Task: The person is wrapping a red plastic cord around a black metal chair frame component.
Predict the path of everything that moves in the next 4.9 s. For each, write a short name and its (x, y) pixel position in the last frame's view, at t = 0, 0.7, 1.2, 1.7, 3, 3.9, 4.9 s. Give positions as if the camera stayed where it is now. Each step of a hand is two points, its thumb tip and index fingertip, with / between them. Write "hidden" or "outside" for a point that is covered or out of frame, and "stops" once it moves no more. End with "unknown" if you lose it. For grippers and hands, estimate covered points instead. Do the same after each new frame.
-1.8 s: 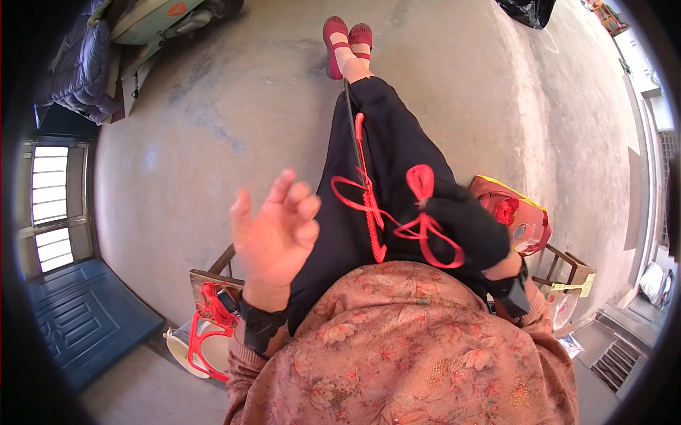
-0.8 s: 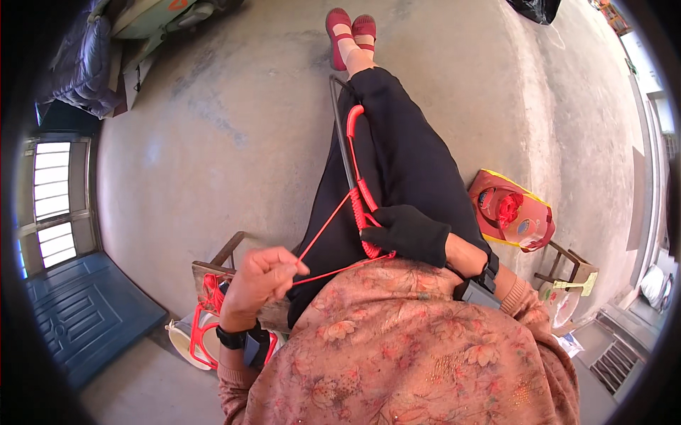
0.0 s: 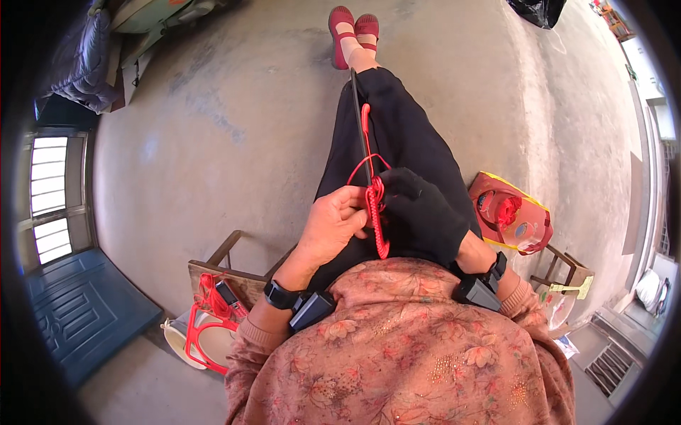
black metal chair frame partly wrapped in red: (368, 168) (364, 166) (364, 162) (366, 164) (376, 161) (361, 182) (308, 192)
red plastic cord bundle: (372, 189) (215, 213) (368, 178) (339, 181) (478, 225) (450, 205) (515, 197)
left hand: (371, 209)/(374, 195) (159, 202)/(173, 173) (381, 208)/(364, 188) (336, 195)/(334, 182) (376, 224)/(393, 203) (424, 211)/(416, 211) (403, 238)/(400, 232)
right hand: (385, 199)/(383, 179) (365, 170)/(357, 137) (402, 176)/(403, 185) (389, 185)/(384, 182) (472, 213)/(465, 215) (440, 201)/(434, 203) (523, 171)/(511, 166)

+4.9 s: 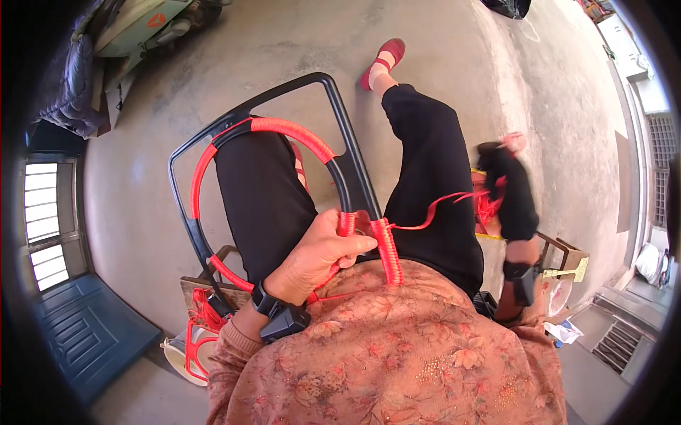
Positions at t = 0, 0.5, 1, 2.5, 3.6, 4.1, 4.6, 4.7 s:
red plastic cord bundle: (492, 186) (431, 194) (435, 200) (370, 216) (468, 167) (363, 180) (437, 178) (468, 187)
left hand: (375, 235)/(373, 230) (369, 221)/(363, 214) (370, 212)/(369, 212) (359, 214)/(370, 189) (369, 202)/(371, 206) (363, 206)/(367, 197) (370, 209)/(372, 197) (371, 209)/(372, 199)
right hand: (497, 159)/(485, 155) (425, 188)/(410, 208) (425, 202)/(429, 209) (382, 236)/(383, 217) (478, 149)/(476, 143) (398, 207)/(389, 182) (451, 180)/(443, 164) (466, 183)/(461, 163)

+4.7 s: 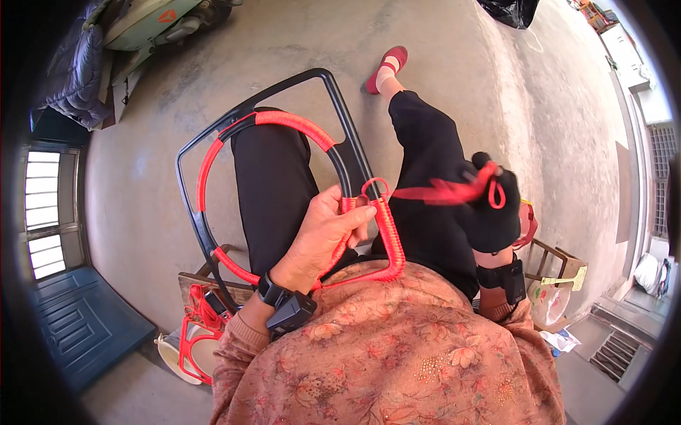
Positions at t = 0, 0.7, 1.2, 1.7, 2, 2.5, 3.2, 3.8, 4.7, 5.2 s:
black metal chair frame partly wrapped in red: (281, 189) (274, 193) (275, 193) (272, 193) (269, 194) (269, 193) (272, 195) (270, 193) (268, 195) (261, 201)
red plastic cord bundle: (468, 189) (435, 242) (406, 237) (359, 212) (345, 211) (461, 152) (434, 150) (359, 205) (369, 199) (427, 130)
left hand: (372, 208)/(373, 198) (369, 207)/(364, 206) (363, 213)/(363, 203) (351, 210)/(357, 205) (339, 196)/(351, 193) (344, 192)/(356, 196) (337, 185)/(350, 196) (341, 187)/(351, 200) (331, 189)/(335, 197) (312, 183)/(330, 191)
right hand: (466, 185)/(462, 166) (427, 241)/(443, 238) (421, 230)/(412, 216) (387, 185)/(381, 162) (365, 221)/(363, 209) (452, 176)/(454, 158) (437, 157)/(435, 137) (378, 192)/(372, 182) (375, 215)/(368, 205) (428, 109)/(424, 106)

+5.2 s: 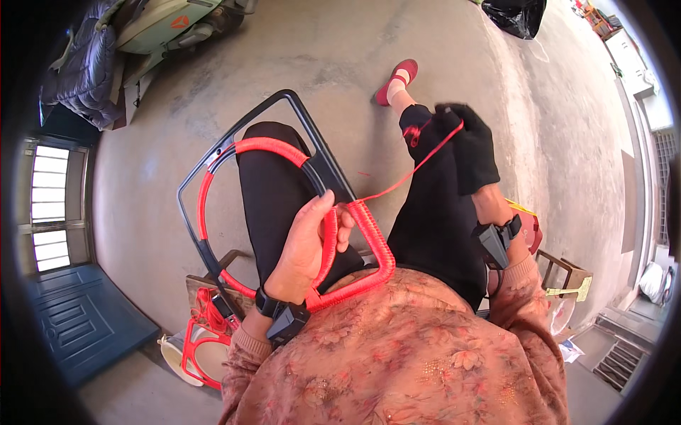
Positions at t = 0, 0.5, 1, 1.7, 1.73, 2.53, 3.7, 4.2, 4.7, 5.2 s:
red plastic cord bundle: (436, 143) (334, 200) (336, 171) (315, 172) (314, 172) (350, 203) (508, 148) (384, 191) (417, 189) (389, 179)
left hand: (325, 193)/(342, 201) (302, 184)/(342, 195) (301, 183)/(334, 180) (316, 192)/(333, 187) (318, 192)/(333, 187) (353, 215)/(351, 211) (363, 212)/(365, 215) (363, 204)/(360, 209) (365, 203)/(362, 208) (368, 205)/(371, 216)
right hand: (437, 123)/(433, 119) (451, 208)/(446, 222) (438, 153)/(429, 149) (337, 184)/(326, 171) (338, 182)/(328, 170) (375, 229)/(363, 222) (503, 141)/(503, 145) (390, 198)/(378, 205) (421, 177)/(424, 198) (379, 196)/(382, 201)

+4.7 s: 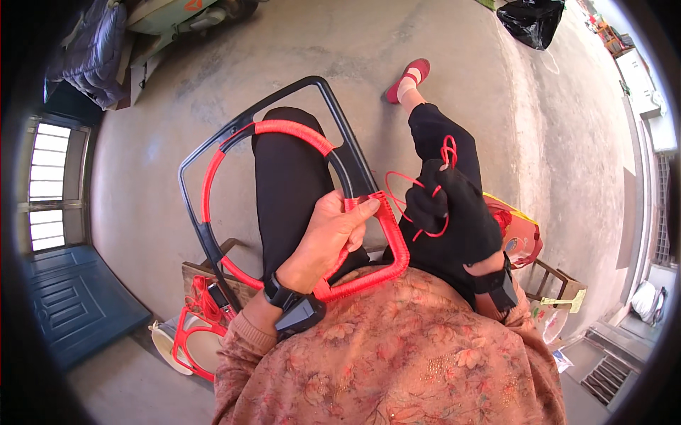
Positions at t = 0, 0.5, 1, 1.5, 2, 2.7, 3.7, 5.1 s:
red plastic cord bundle: (431, 189) (400, 177) (458, 186) (439, 211) (398, 194) (463, 143) (422, 164) (381, 186)
left hand: (374, 200)/(371, 205) (377, 201)/(379, 214) (377, 202)/(378, 217) (371, 213)/(375, 202) (371, 219)/(374, 212) (364, 204)/(370, 201) (371, 196)/(375, 201) (374, 210)/(376, 200)
right hand: (435, 177)/(437, 199) (388, 193)/(390, 199) (467, 163)/(450, 171) (477, 253)/(469, 233) (441, 230)/(428, 206) (478, 126)/(469, 125) (428, 151)/(413, 156) (417, 168)/(412, 159)

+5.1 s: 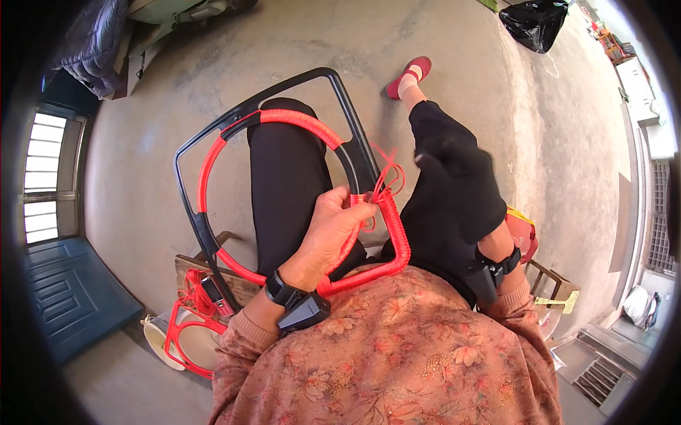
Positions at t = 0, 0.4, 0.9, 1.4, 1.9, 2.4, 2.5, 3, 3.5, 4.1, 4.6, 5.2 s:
black metal chair frame partly wrapped in red: (282, 189) (282, 188) (284, 189) (283, 187) (283, 187) (290, 186) (287, 187) (287, 186) (298, 192) (296, 191) stops
red plastic cord bundle: (381, 181) (378, 177) (349, 186) (520, 178) (415, 204) (419, 219) (427, 215) (454, 231) (408, 205) (405, 197) (395, 210) (438, 158)
left hand: (374, 204)/(376, 195) (371, 201)/(374, 196) (371, 197)/(373, 188) (377, 201)/(377, 189) (378, 202)/(376, 200) (387, 202)/(383, 200) (389, 202)/(384, 199) (360, 185)/(368, 197) (371, 202)/(377, 214) (378, 202)/(377, 211) (381, 214)/(383, 210) (374, 207)/(379, 208)
right hand: (418, 163)/(414, 154) (440, 161)/(432, 163) (387, 200)/(380, 196) (544, 145)/(543, 148) (400, 199)/(394, 194) (408, 198)/(409, 211) (423, 195)/(420, 198) (474, 228)/(463, 211) (398, 228)/(394, 216) (396, 207)/(392, 201) (406, 216)/(401, 206) (453, 166)/(453, 166)

